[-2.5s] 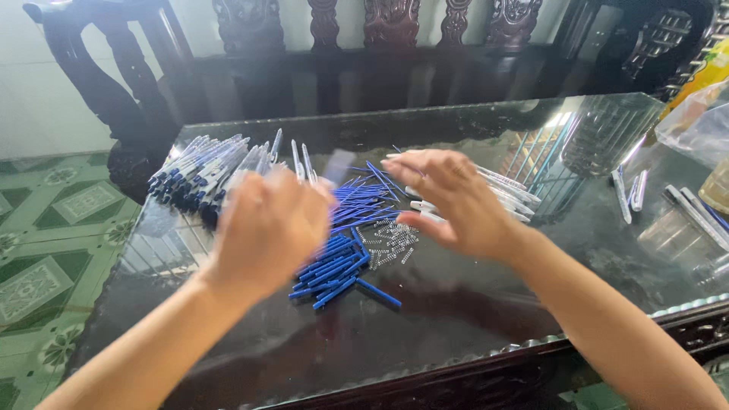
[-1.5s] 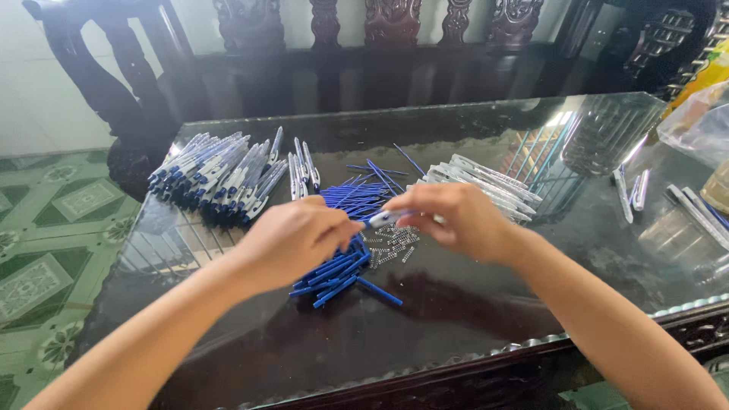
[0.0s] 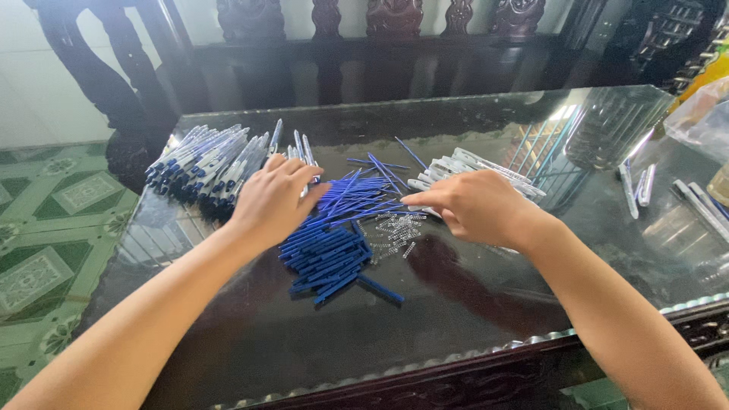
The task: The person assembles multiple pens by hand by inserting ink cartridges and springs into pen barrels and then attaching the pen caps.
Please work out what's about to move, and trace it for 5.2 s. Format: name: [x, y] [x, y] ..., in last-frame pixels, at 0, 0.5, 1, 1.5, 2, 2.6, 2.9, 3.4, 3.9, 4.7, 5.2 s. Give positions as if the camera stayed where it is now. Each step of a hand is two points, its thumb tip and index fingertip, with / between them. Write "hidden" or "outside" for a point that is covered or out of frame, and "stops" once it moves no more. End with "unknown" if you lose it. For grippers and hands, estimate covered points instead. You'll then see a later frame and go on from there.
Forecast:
clear pen barrel: hidden [274, 144] [323, 113] [372, 215] [354, 221] [418, 205] [417, 204] [434, 213] hidden hidden hidden
left hand: [324, 190]/[320, 177] [322, 170]/[302, 164] [311, 130]/[307, 131] [339, 211]/[325, 224] [339, 221]/[326, 229] [287, 210]/[279, 226] [315, 244]/[301, 232] [320, 193]/[308, 196] [299, 191]/[284, 176] [353, 211]/[348, 210] [316, 215]/[307, 231]
right hand: [442, 208]/[410, 207] [472, 176]/[439, 158] [444, 170]/[431, 141] [386, 219]/[382, 212] [385, 229]/[354, 218] [425, 197]/[384, 189] [427, 201]/[379, 191] [432, 201]/[404, 208] [481, 177]/[432, 162] [404, 204]/[376, 185] [400, 215]/[361, 206]

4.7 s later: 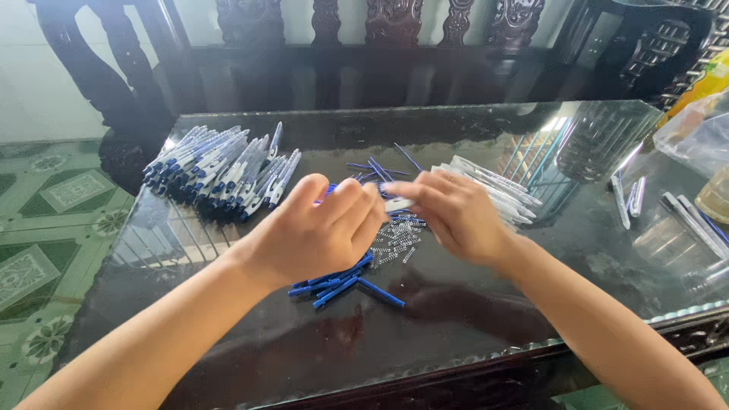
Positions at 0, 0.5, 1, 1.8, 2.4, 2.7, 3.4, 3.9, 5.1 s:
clear pen barrel: [398, 205] [392, 213] [423, 211] [438, 220] [437, 206] hidden hidden hidden hidden
clear pen barrel: hidden hidden hidden hidden hidden hidden [393, 213] [391, 216] [406, 205]
left hand: [365, 212]/[360, 210] [326, 215]/[315, 230] [299, 225]/[293, 238] [314, 186]/[308, 193] [293, 202]/[269, 187] [293, 202]/[273, 189] [372, 213]/[369, 215] [363, 212]/[350, 226] [347, 209]/[345, 219]
right hand: [413, 207]/[386, 187] [407, 218]/[369, 208] [427, 200]/[395, 198] [423, 206]/[405, 208] [442, 198]/[425, 204] [460, 193]/[427, 185] [403, 219]/[386, 202] [400, 223]/[386, 213] [428, 212]/[388, 210]

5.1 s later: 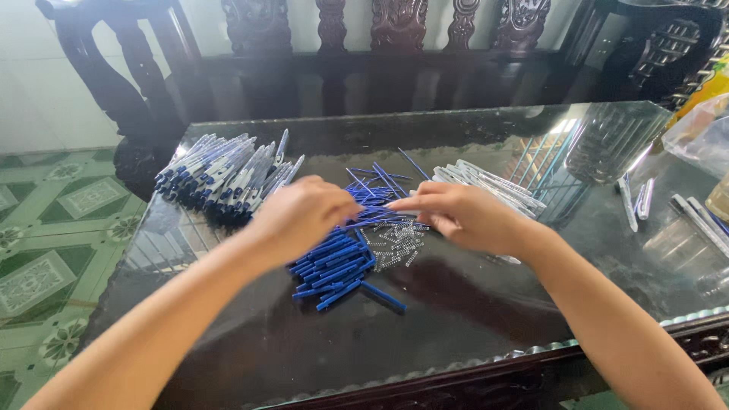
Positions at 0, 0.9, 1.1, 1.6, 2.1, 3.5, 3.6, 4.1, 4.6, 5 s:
clear pen barrel: [408, 207] [427, 214] [420, 208] hidden hidden hidden hidden hidden hidden hidden
clear pen barrel: hidden hidden hidden hidden [325, 154] [416, 197] [416, 202] [392, 217] [443, 223] [460, 188]
left hand: [349, 211]/[348, 221] [323, 199]/[322, 206] [327, 193]/[323, 199] [296, 202]/[270, 180] [291, 167]/[292, 171] [328, 234]/[320, 240] [334, 252]/[317, 247] [370, 231]/[368, 236] [315, 192]/[311, 195] [280, 214]/[264, 190]
right hand: [429, 214]/[390, 212] [421, 220]/[420, 223] [414, 220]/[409, 212] [454, 194]/[444, 171] [434, 186]/[430, 154] [429, 203]/[396, 190] [422, 210]/[403, 195] [418, 214]/[391, 216] [439, 227]/[410, 215] [471, 196]/[451, 183]

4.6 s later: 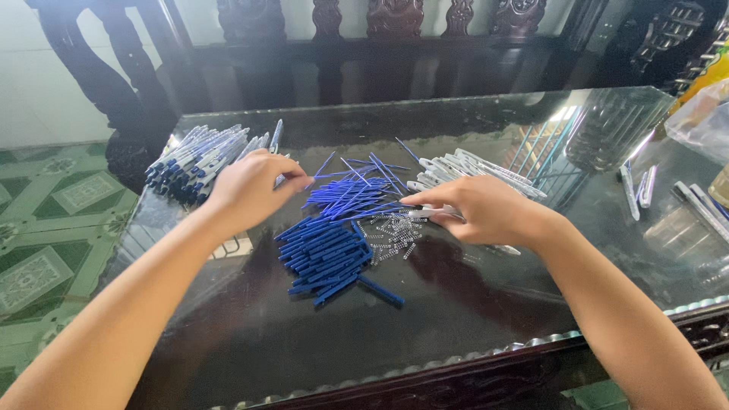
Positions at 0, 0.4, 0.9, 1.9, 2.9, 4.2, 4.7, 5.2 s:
clear pen barrel: [439, 213] [456, 177] hidden hidden hidden hidden hidden hidden
clear pen barrel: hidden hidden hidden [385, 217] [385, 213] [449, 171] hidden hidden
clear pen barrel: hidden hidden hidden hidden hidden hidden [319, 142] [348, 202]
left hand: [307, 183]/[303, 186] [273, 206]/[256, 181] [261, 204]/[246, 188] [360, 218]/[347, 228] [364, 221]/[359, 220] [299, 206]/[282, 193] [287, 166]/[265, 155] [331, 208]/[325, 203]
right hand: [435, 218]/[405, 205] [468, 185]/[447, 172] [463, 182]/[448, 160] [400, 222]/[383, 213] [425, 220]/[369, 212] [462, 181]/[433, 163] [409, 170]/[401, 134] [354, 207]/[347, 202]

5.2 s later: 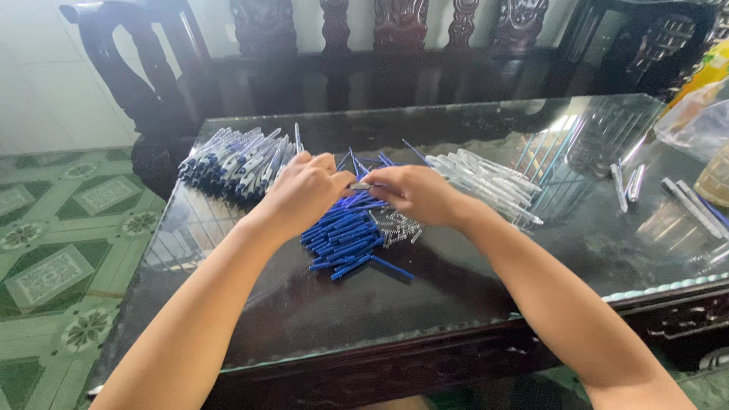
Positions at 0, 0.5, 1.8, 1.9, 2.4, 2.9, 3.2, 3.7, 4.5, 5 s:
clear pen barrel: [362, 186] [380, 184] [427, 179] [430, 186] [437, 187] [446, 163] hidden hidden hidden hidden
clear pen barrel: hidden hidden [481, 250] [481, 250] [481, 250] [481, 250] [497, 256] [480, 231] hidden hidden
left hand: [347, 192]/[342, 188] [353, 186]/[341, 205] [334, 174]/[338, 174] [322, 166]/[326, 169] [342, 172]/[334, 162] [490, 296]/[490, 257] [482, 281]/[468, 267] [414, 232]/[412, 230] [296, 194]/[281, 187] [296, 191]/[279, 184]
right hand: [368, 188]/[361, 186] [376, 186]/[354, 181] [422, 195]/[396, 185] [425, 198]/[402, 192] [439, 196]/[421, 189] [445, 167]/[435, 155] [462, 197]/[454, 199] [453, 231]/[464, 230] [448, 179]/[458, 175] [443, 173]/[442, 170]

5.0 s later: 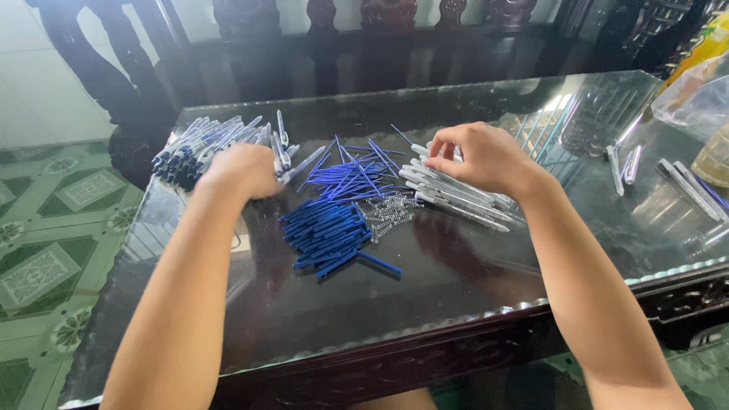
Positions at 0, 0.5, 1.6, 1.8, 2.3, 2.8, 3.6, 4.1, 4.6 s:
clear pen barrel: [298, 169] [387, 144] [422, 168] [412, 172] [413, 174] [425, 182] [437, 160] hidden hidden
thin blue ink cartridge: hidden hidden hidden hidden [328, 152] [334, 143] [344, 127] stops
left hand: [278, 187]/[260, 180] [365, 147]/[351, 143] [323, 200]/[309, 216] [355, 203]/[325, 204] [324, 160]/[326, 168] [295, 170]/[281, 159] [265, 179]/[254, 176] [241, 178]/[241, 180] [375, 158]/[362, 153]
right hand: [432, 165]/[432, 162] [395, 150]/[394, 121] [418, 160]/[378, 146] [425, 170]/[371, 156] [417, 177]/[389, 173] [429, 190]/[410, 188] [446, 162]/[426, 147] [430, 162]/[422, 144] [393, 172]/[391, 154]

